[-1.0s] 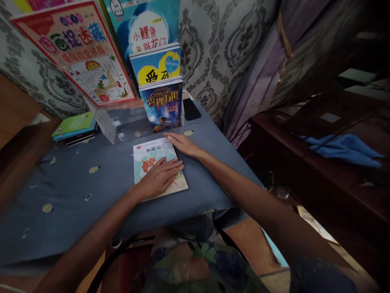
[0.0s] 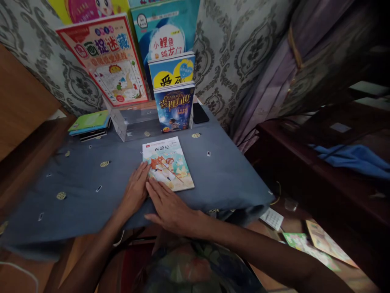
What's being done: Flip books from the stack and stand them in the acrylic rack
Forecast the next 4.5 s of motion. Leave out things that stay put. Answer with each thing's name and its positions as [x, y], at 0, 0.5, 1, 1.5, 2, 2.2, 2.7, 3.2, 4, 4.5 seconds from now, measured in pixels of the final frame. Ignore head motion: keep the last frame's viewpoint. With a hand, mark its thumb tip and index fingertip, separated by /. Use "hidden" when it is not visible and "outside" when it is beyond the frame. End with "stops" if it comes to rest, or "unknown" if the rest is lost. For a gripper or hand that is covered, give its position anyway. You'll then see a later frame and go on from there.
Journey to the West (西游记) picture book: [166, 164] [165, 166] [160, 170] [146, 169] [146, 166] stops
left hand: [147, 180]/[150, 165] [148, 176]/[153, 164] [163, 155]/[161, 152] [173, 164]/[169, 159] [171, 163]/[169, 162] [171, 162]/[169, 162] [170, 160]/[169, 163] [170, 161]/[168, 163] [159, 185]/[160, 165] [158, 187]/[162, 176]
right hand: [142, 222]/[142, 186] [183, 187]/[179, 168] [173, 172]/[168, 162] [184, 140]/[178, 136] [184, 140]/[180, 136] [185, 139]/[180, 135] [185, 139]/[180, 134] [184, 140]/[177, 136] [166, 146]/[162, 146] [164, 151]/[159, 147]

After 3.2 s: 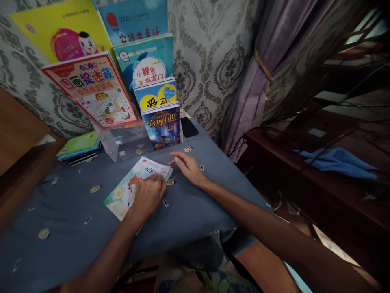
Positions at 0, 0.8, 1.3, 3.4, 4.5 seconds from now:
Journey to the West (西游记) picture book: [137, 190] [137, 187] [137, 186] [139, 190] [125, 175]
left hand: [162, 180]/[161, 182] [153, 208]/[152, 186] [152, 211]/[156, 197] [123, 170]/[127, 173] [110, 183]/[109, 170]
right hand: [174, 158]/[167, 155] [158, 165]/[154, 164] [156, 170]/[151, 165] [150, 186]/[154, 171] [146, 162]/[147, 161]

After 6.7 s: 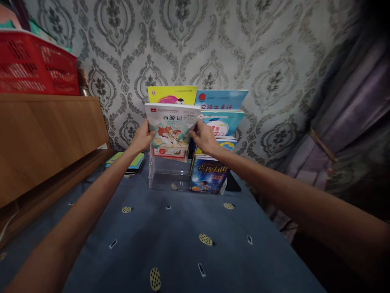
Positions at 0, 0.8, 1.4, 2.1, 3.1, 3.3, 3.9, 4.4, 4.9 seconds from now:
green-backed book with boy on cover: [124, 159] [124, 159] [124, 159] [124, 159] [124, 159] [124, 159] [126, 160] [123, 175] [128, 205]
left hand: [152, 132]/[153, 124] [151, 129]/[153, 127] [154, 130]/[157, 131] [153, 126]/[156, 130] [146, 144]/[147, 140] [139, 165]/[136, 159] [134, 170]/[132, 165] [117, 193]/[124, 188] [116, 226]/[127, 220]
right hand: [190, 132]/[189, 126] [191, 135]/[187, 124] [179, 147]/[181, 140] [178, 149]/[180, 142] [173, 205]/[170, 192] [178, 215]/[174, 205] [178, 214]/[172, 209] [179, 216]/[171, 212] [180, 219]/[172, 214]

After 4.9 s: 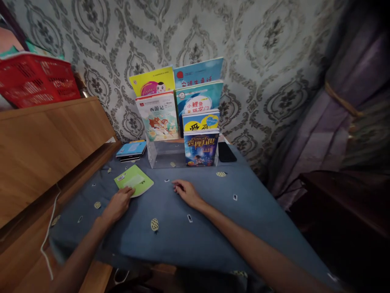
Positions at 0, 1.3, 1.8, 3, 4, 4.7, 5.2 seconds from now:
green-backed book with boy on cover: [134, 181] [176, 205] [179, 188] stops
left hand: [128, 196]/[136, 192] [166, 187]/[170, 182] [179, 184]/[185, 178] [163, 187]/[167, 181] [191, 230]/[204, 223] [187, 215]/[205, 214] [176, 185]/[183, 180]
right hand: [176, 187]/[170, 184] [185, 184]/[178, 182] [186, 184]/[178, 176] [186, 184]/[183, 177] [186, 183]/[183, 176] [191, 180]/[186, 173] [191, 180]/[187, 174]

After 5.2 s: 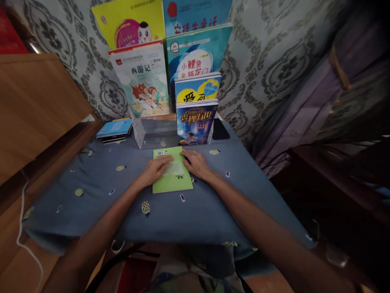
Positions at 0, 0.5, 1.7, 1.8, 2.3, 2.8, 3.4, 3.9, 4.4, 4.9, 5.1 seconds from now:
green-backed book with boy on cover: [171, 169] [171, 169] [171, 169] [171, 169] [171, 169] [171, 169] [171, 169] [175, 185] [176, 194] [173, 156] [169, 152]
left hand: [167, 166]/[175, 160] [155, 156]/[160, 152] [155, 156]/[159, 152] [155, 156]/[159, 152] [154, 157]/[159, 153] [154, 179]/[160, 172] [157, 233]/[161, 201] [154, 217]/[157, 191] [156, 206]/[161, 194] [149, 156]/[155, 161] [148, 156]/[154, 154]
right hand: [184, 160]/[179, 154] [159, 175]/[152, 171] [176, 159]/[175, 149] [176, 162]/[175, 152] [179, 190]/[175, 171] [179, 190]/[174, 172] [189, 239]/[179, 206] [189, 222]/[185, 192] [202, 224]/[190, 202] [186, 172]/[180, 167] [186, 165]/[182, 165]

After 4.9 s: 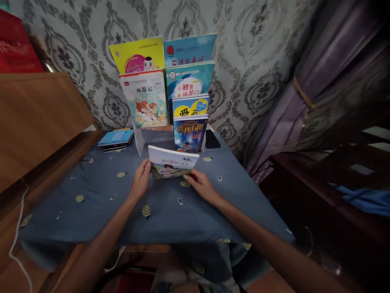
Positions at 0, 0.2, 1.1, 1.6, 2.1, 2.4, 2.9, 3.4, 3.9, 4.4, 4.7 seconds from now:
green-backed book with boy on cover: [172, 163] [168, 159] [169, 178] stops
left hand: [152, 162]/[156, 166] [150, 162]/[154, 161] [156, 172]/[157, 170] [155, 170]/[157, 168] [156, 165]/[159, 164] [155, 166]/[159, 163] [156, 165]/[159, 164] [175, 167]/[180, 162] [183, 187]/[192, 184] [165, 170]/[171, 165] [160, 167]/[166, 162]
right hand: [183, 176]/[178, 172] [183, 170]/[179, 171] [186, 177]/[180, 173] [185, 169]/[179, 168] [178, 165]/[172, 163] [159, 167]/[153, 161] [181, 162]/[175, 158] [183, 157]/[176, 154] [182, 161]/[176, 155] [181, 164]/[176, 157] [166, 177]/[165, 168]

